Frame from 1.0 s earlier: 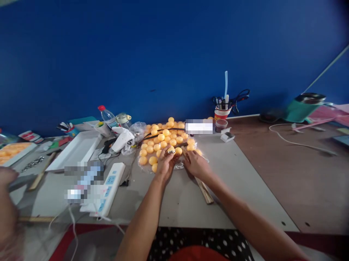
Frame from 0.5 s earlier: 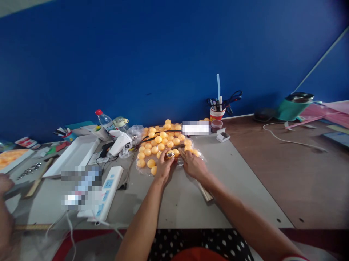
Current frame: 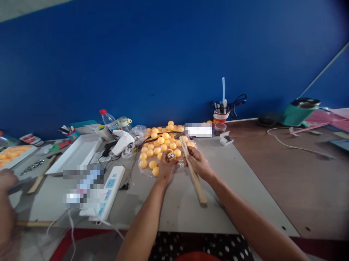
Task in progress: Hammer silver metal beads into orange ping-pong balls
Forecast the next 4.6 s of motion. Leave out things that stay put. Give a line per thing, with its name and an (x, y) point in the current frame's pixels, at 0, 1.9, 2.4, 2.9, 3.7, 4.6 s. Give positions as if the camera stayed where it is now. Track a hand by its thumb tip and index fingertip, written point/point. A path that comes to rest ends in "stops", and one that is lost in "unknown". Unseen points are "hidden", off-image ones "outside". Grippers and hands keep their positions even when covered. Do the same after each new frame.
right hand: (186, 157)/(181, 149) (182, 167)/(180, 166) stops

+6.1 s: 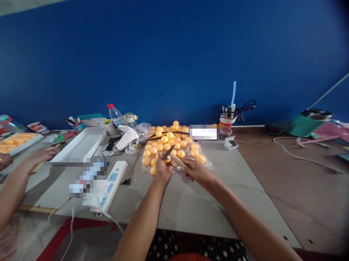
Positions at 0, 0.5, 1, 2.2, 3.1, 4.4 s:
wooden-handled hammer: (188, 169) (191, 167) (189, 169) (190, 168) (189, 166) (195, 163)
left hand: (159, 149)/(167, 155) (160, 149)/(168, 154) (159, 151)/(167, 154) (159, 149)/(168, 153) (157, 149)/(167, 154) (168, 150)/(168, 153)
right hand: (184, 170)/(185, 171) (184, 169)/(185, 170) (184, 171)/(185, 171) (185, 169)/(187, 170) (185, 169)/(186, 170) (186, 157)/(188, 161)

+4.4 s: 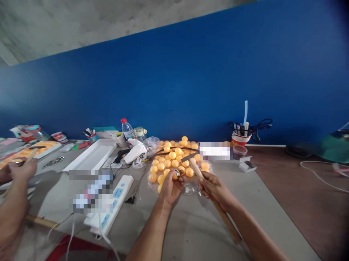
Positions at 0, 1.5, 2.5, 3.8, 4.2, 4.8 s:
wooden-handled hammer: (206, 186) (202, 187) (204, 184) (205, 183) (202, 188) (203, 198)
right hand: (196, 178)/(198, 182) (199, 186)/(198, 187) (198, 183)/(195, 183) (199, 184)/(200, 187) (195, 186)/(197, 190) (193, 188)/(194, 188)

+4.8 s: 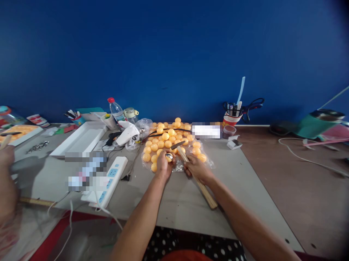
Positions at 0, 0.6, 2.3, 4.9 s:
wooden-handled hammer: (193, 173) (193, 174) (196, 180) (196, 180)
orange ping-pong ball with silver beads: (169, 157) (170, 155) (171, 158) (182, 155)

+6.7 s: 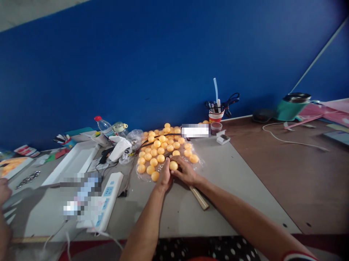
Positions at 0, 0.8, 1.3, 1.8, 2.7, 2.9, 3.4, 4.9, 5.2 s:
orange ping-pong ball with silver beads: (173, 166) (172, 164) (173, 164) (172, 163) (173, 162) (173, 161) (173, 161) (173, 159) (170, 159)
right hand: (171, 170)/(168, 161) (170, 174)/(170, 154) (173, 169)/(169, 159) (173, 170)/(173, 153) (176, 168)/(171, 157) (176, 167)/(171, 156) (174, 166)/(169, 158) (176, 163)/(174, 157) (176, 164)/(174, 158)

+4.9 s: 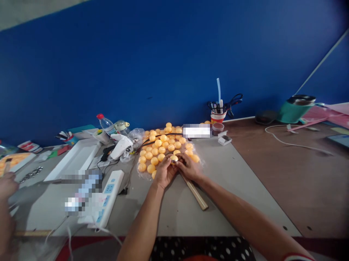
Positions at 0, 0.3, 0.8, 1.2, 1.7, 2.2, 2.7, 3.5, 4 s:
wooden-handled hammer: (189, 183) (189, 183) (189, 183) (188, 175) (187, 173) (189, 180) (191, 173) (190, 179) (191, 176)
orange ping-pong ball with silver beads: (174, 159) (171, 158) (165, 159) (162, 159) (160, 158) (161, 158) stops
left hand: (171, 158)/(173, 156) (170, 156)/(170, 155) (161, 154)/(166, 156) (158, 154)/(163, 158) (156, 154)/(162, 157) unknown
right hand: (177, 162)/(175, 157) (177, 163)/(175, 157) (178, 169)/(178, 161) (181, 161)/(177, 160) (178, 165)/(178, 162) (179, 174)/(169, 172) (179, 164)/(172, 161) (174, 168)/(176, 169) (174, 168)/(176, 168)

